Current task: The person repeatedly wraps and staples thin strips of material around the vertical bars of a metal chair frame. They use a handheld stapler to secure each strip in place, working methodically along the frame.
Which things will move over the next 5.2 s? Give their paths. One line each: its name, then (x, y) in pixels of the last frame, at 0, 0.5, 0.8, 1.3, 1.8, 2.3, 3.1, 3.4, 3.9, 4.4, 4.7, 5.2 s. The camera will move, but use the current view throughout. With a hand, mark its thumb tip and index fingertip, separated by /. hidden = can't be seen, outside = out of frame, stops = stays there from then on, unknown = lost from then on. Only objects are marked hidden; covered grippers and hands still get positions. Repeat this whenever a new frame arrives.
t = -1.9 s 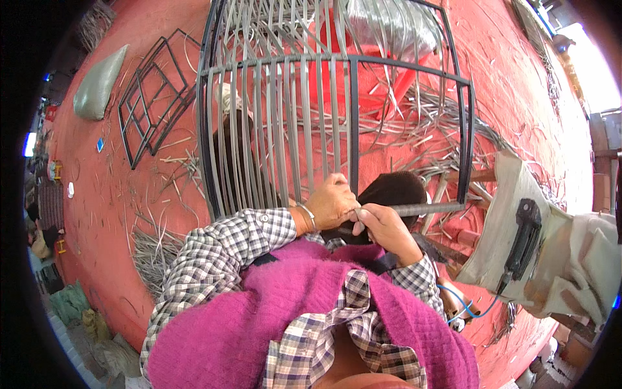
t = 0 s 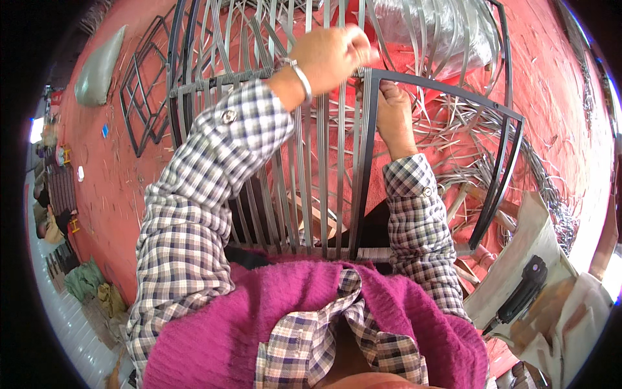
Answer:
black metal chair frame with gray strips: (355, 83) (356, 79) (357, 80) (361, 85) (365, 82) (365, 85) (380, 86) (391, 84) (379, 83) stops
thin gray plastic rattan strip: (361, 112) (364, 109) (363, 110) (366, 120) (368, 120) (369, 127) (386, 132) (388, 122) (382, 109) (379, 100) (384, 98) (397, 117)
left hand: (379, 51)/(357, 54) (381, 71)/(360, 75) (384, 69)/(363, 77) (387, 69)/(365, 77) (390, 69)/(364, 78) (393, 70)/(366, 79) (408, 74)/(381, 81) (395, 75)/(397, 73) (395, 76)/(383, 77) (383, 76)/(379, 77) (388, 77)/(381, 77) (396, 72)/(381, 75)
right hand: (367, 85)/(359, 86) (365, 93)/(355, 95) (380, 90)/(363, 86) (373, 113)/(363, 90) (367, 114)/(359, 96) (366, 128)/(367, 101) (383, 144)/(397, 121) (381, 143)/(379, 107) (390, 122)/(374, 96) (393, 111)/(378, 101) (398, 111)/(382, 101) (411, 104)/(411, 120)

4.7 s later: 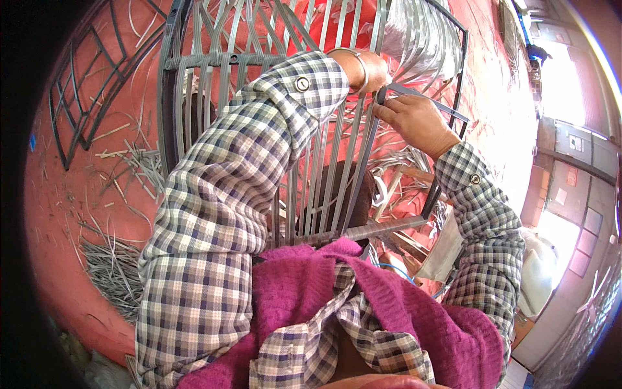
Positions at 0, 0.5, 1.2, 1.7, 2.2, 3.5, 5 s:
black metal chair frame with gray strips: (362, 89) (365, 89) (361, 90) (362, 88) (362, 88) (383, 94) (367, 87)
thin gray plastic rattan strip: (373, 105) (383, 122) (382, 116) (400, 82) (387, 132) (419, 87) (402, 102)
left hand: (378, 86)/(368, 84) (388, 84)/(370, 83) (391, 76)/(368, 76) (376, 78)/(364, 74) (371, 88)/(364, 90) (394, 89)/(390, 82) (396, 86)/(377, 84)
right hand: (388, 119)/(375, 108) (401, 115)/(394, 125) (423, 111)/(404, 117) (429, 51)/(411, 44) (413, 124)/(405, 119) (419, 91)/(422, 85) (418, 99)/(403, 107)

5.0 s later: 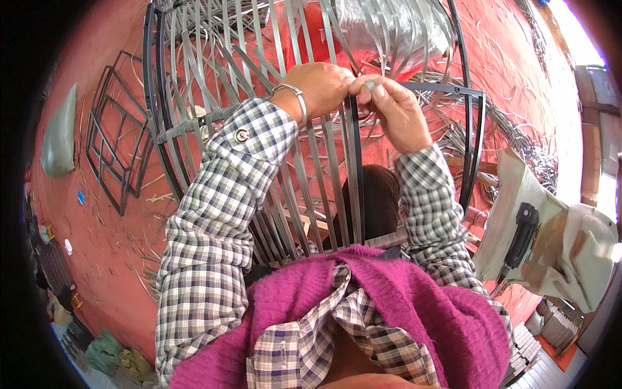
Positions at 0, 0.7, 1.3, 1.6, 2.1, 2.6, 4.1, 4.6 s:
black metal chair frame with gray strips: (332, 92) (336, 91) (328, 88) (327, 88) (323, 87) (319, 86) (339, 90) (331, 90)
thin gray plastic rattan strip: (364, 95) (352, 86) (346, 101) (343, 102) (350, 99) (345, 99) (361, 101) (367, 109)
left hand: (357, 82)/(345, 86) (362, 95)/(351, 77) (353, 85)/(342, 79) (352, 73)/(340, 69) (354, 65)/(338, 79) (347, 77)/(333, 79) (347, 94)/(356, 71) (355, 93)/(348, 80)
right hand: (368, 89)/(358, 102) (332, 57)/(337, 65) (353, 96)/(344, 92) (346, 105)/(342, 107) (354, 109)/(348, 113) (346, 109)/(345, 112) (374, 116)/(373, 130) (411, 121)/(396, 140)

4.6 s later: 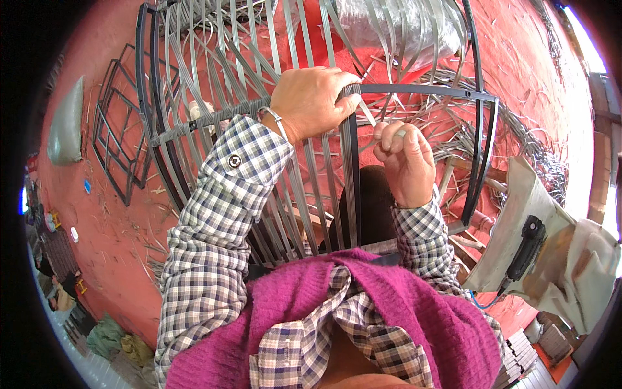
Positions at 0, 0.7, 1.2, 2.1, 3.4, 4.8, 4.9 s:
thin gray plastic rattan strip: (368, 116) (370, 74) (357, 81) (362, 116) (350, 108) (341, 95) (334, 92)
left hand: (356, 98)/(350, 83) (361, 101)/(353, 80) (360, 96)/(347, 77) (360, 88)/(350, 85) (355, 95)/(352, 85) (343, 88)/(343, 74) (340, 78)/(334, 67)
right hand: (413, 131)/(396, 150) (382, 31)/(365, 49) (335, 54)/(343, 68) (365, 124)/(362, 125) (341, 137)/(352, 144) (324, 92)/(326, 92) (325, 77)/(324, 75)

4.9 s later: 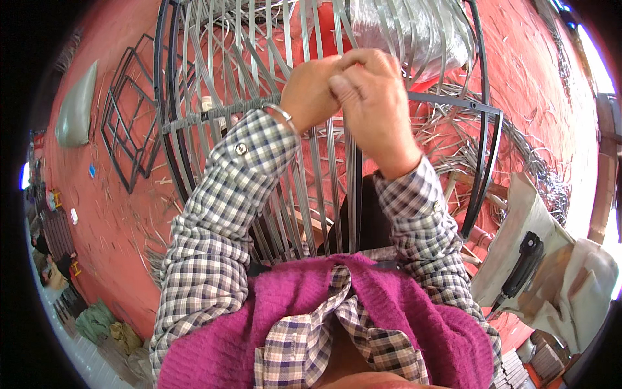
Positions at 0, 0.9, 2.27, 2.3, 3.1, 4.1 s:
black metal chair frame with gray strips: (338, 97) (317, 86) (329, 92) (329, 93) (339, 102) (318, 90)
thin gray plastic rattan strip: (350, 97) (334, 79) (354, 91) (354, 91) (363, 100) (336, 85)
black pneumatic stapler: (522, 265) (522, 265) (522, 265) (522, 265) (522, 265) (526, 245)
left hand: (356, 85)/(350, 74) (344, 68)/(330, 70) (357, 79)/(347, 80) (357, 80)/(348, 81) (359, 97)/(363, 81) (342, 70)/(321, 74)
right hand: (344, 82)/(343, 81) (523, 223)/(533, 214) (341, 82)/(332, 82) (340, 86)/(333, 86) (370, 102)/(374, 109) (514, 254)/(529, 249)

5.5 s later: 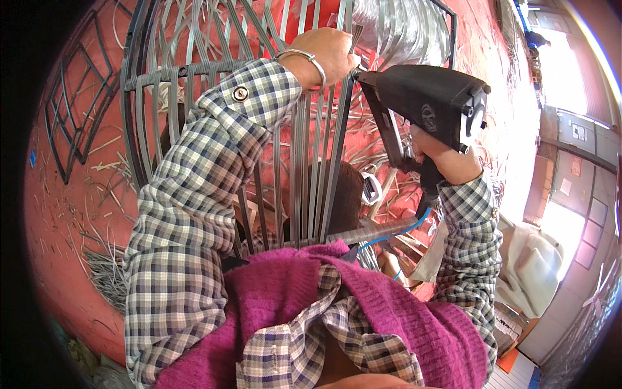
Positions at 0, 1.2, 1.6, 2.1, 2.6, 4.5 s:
black metal chair frame with gray strips: (330, 76) (354, 50) (418, 48) (466, 79) (496, 101) (502, 109)
thin gray plastic rattan strip: (352, 66) (416, 63) (500, 156) stops
black pneumatic stapler: (423, 112) (475, 210) (496, 216) stops
left hand: (358, 58)/(332, 58) (394, 63)/(362, 54) (486, 92)/(471, 63) unknown
right hand: (411, 128)/(411, 129) (470, 209)/(483, 205) (458, 106)/(457, 96) (533, 31)/(519, 17) unknown

